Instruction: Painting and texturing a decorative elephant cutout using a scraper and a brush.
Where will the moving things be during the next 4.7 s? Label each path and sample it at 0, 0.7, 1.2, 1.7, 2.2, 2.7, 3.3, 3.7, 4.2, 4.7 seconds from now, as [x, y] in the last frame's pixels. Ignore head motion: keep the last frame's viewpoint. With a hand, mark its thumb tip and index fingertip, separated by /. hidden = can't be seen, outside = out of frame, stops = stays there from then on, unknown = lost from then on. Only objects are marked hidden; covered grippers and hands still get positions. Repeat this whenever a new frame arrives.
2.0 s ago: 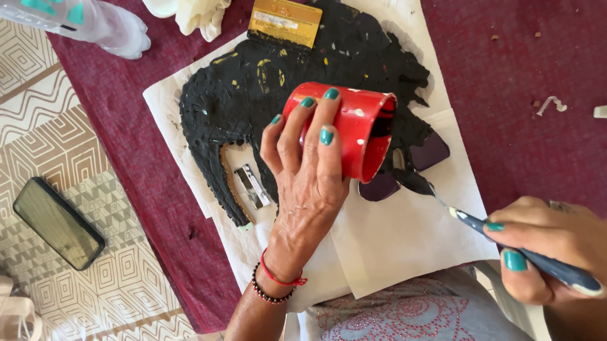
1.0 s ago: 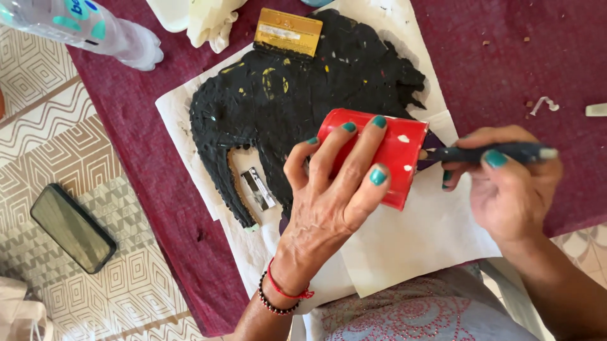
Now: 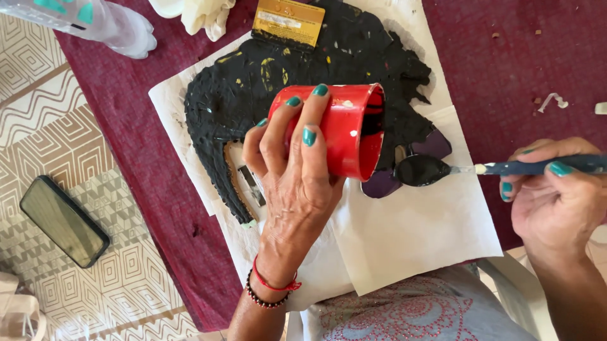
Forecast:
red plastic cup: [334, 131] [333, 129] [369, 133] [364, 114] [352, 117] [351, 123] [368, 88] [339, 76] [332, 71] [324, 84]
blue-handled spoon: [501, 169] [503, 166] [530, 152] [520, 154] [513, 155] [483, 161] [456, 88] [486, 79] [482, 101] [504, 101]
left hand: [314, 141]/[313, 129] [313, 138]/[308, 134] [360, 144]/[369, 132] [360, 118]/[373, 106] [365, 153]/[337, 80] [331, 131]/[342, 124] [386, 99]/[403, 91] [348, 78]/[372, 69] [347, 71]/[365, 62] [313, 101]/[308, 49]
right hand: [549, 174]/[530, 163] [558, 170]/[541, 164] [593, 168]/[565, 156] [556, 164]/[544, 149] [563, 172]/[549, 154] [498, 171]/[489, 156] [469, 90]/[446, 76] [521, 87]/[506, 72] [502, 108]/[490, 97] [542, 112]/[532, 95]

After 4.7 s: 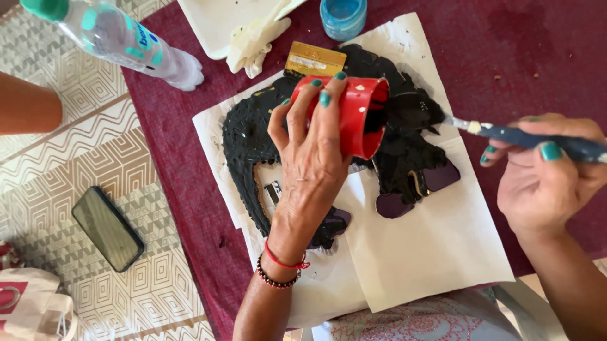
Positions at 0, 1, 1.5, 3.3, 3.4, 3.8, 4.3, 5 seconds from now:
red plastic cup: [345, 116] [361, 101] [312, 109] [196, 156] [203, 169] [208, 181] [214, 177] [275, 168]
blue-handled spoon: [503, 134] [442, 98] [461, 105] hidden hidden hidden [449, 141] [337, 180]
left hand: [335, 129]/[334, 89] [383, 91]/[421, 85] [317, 115]/[324, 96] [218, 161]/[186, 159] [229, 178]/[195, 169] [218, 193]/[196, 167] [228, 194]/[186, 163] [290, 194]/[238, 149]
right hand: [537, 144]/[527, 129] [451, 101]/[432, 96] [507, 109]/[484, 98] unknown

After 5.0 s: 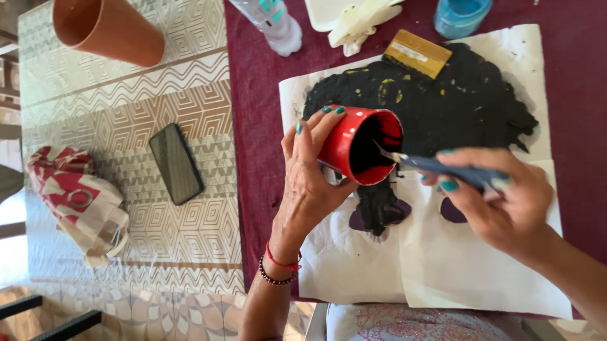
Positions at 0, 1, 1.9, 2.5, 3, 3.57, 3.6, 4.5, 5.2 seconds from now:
red plastic cup: [358, 144] [340, 74] [523, 42] [587, 39] [591, 42] stops
blue-handled spoon: [432, 166] [405, 49] outside outside outside stops
gold plastic scraper card: [417, 54] [417, 54] [417, 54] [417, 54] [418, 57] [418, 56] [419, 55] [412, 64] [400, 102]
left hand: [365, 173]/[337, 116] [368, 96]/[262, 49] [496, 103]/[460, 6] [474, 89]/[510, 10] [383, 31]/[394, 41] [390, 33]/[401, 15] [392, 32]/[402, 7] [333, 179]/[326, 172] [356, 209]/[346, 198]
right hand: [444, 182]/[446, 162] [406, 102]/[403, 70] [508, 89]/outside [571, 62]/outside [441, 64]/[442, 42] [431, 47]/[430, 40] [431, 46]/[429, 40] [440, 56]/[428, 65] [424, 101]/[412, 111]

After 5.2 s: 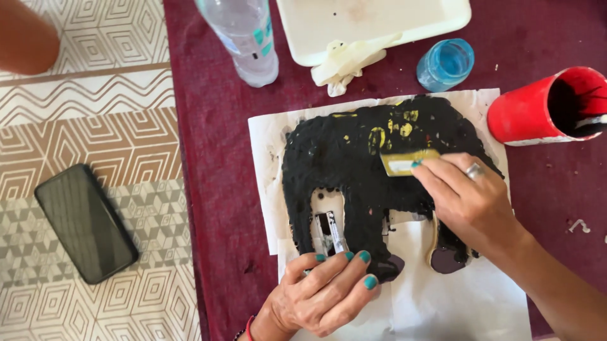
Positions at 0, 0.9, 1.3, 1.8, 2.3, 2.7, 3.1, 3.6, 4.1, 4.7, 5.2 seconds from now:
gold plastic scraper card: [410, 163] [429, 125] [402, 153] [365, 137] [365, 122] [364, 166] [315, 142] [332, 154] [302, 159] [286, 161] [281, 157]
left hand: [376, 290]/[369, 283] [370, 280]/[370, 275] [369, 279]/[369, 270] [351, 243]/[343, 224] [359, 258]/[358, 251] [360, 260]/[359, 255] [353, 277]/[364, 266] [362, 281]/[363, 271] [354, 282]/[361, 271] [355, 282]/[357, 268] [350, 288]/[358, 266]
right hand: [435, 164]/[419, 171] [440, 125]/[437, 130] [416, 158]/[407, 164] [380, 137]/[376, 145] [397, 108]/[384, 120] [381, 170]/[380, 173] [340, 126]/[339, 136] [374, 136]/[365, 139] [335, 155]/[326, 158] [320, 152]/[323, 158] [315, 145]/[316, 151]

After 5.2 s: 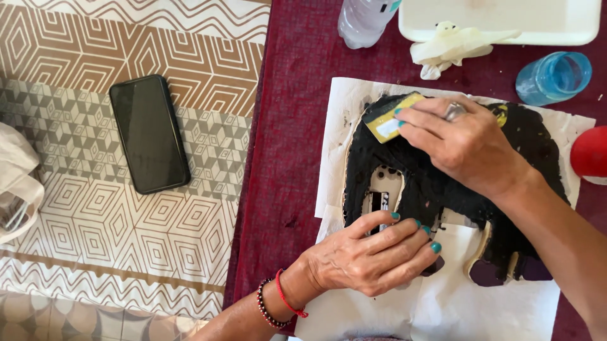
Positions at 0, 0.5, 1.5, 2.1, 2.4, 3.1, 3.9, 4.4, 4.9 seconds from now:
gold plastic scraper card: [394, 118] [394, 113] [426, 149] [427, 118] [407, 136] [389, 146] [400, 123] [410, 100] [418, 102]
left hand: [422, 266]/[431, 248] [427, 264]/[433, 252] [426, 265]/[436, 259] stops
right hand: [405, 122]/[405, 128] [407, 114]/[404, 112] [441, 144]/[428, 137] [441, 114]/[433, 102] [417, 128]/[411, 119] [396, 138]/[392, 128] [407, 115]/[406, 102] [421, 95]/[422, 81] [429, 97]/[430, 84]

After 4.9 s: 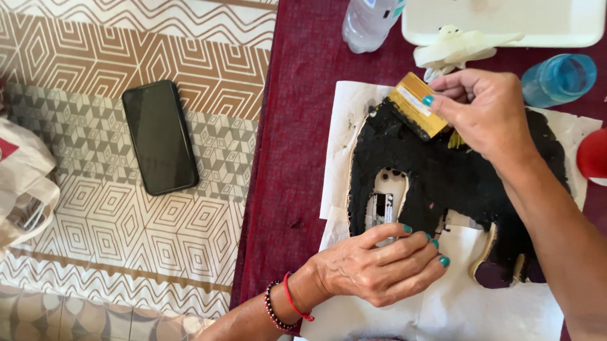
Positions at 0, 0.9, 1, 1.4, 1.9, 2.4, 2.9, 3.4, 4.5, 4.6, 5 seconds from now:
gold plastic scraper card: [419, 106] [450, 127] [469, 130] [448, 168] [456, 163] [462, 162] [490, 146] [464, 190] [428, 263] [421, 278] [431, 237]
left hand: [429, 268]/[437, 262] [434, 271]/[442, 266] [437, 271]/[442, 267] [424, 251]/[429, 243] [427, 258]/[427, 253] [427, 258]/[426, 252] [369, 187]/[374, 177] [363, 184]/[368, 175] [371, 191]/[376, 183] stops
right hand: [430, 101]/[430, 88] [463, 129]/[482, 132] [480, 133]/[500, 135] [466, 169]/[482, 181] [475, 165]/[492, 179] [475, 163]/[493, 164] [518, 148]/[510, 148] [490, 195]/[472, 196] [461, 273]/[455, 265] [451, 284]/[442, 275] [448, 242]/[444, 226]

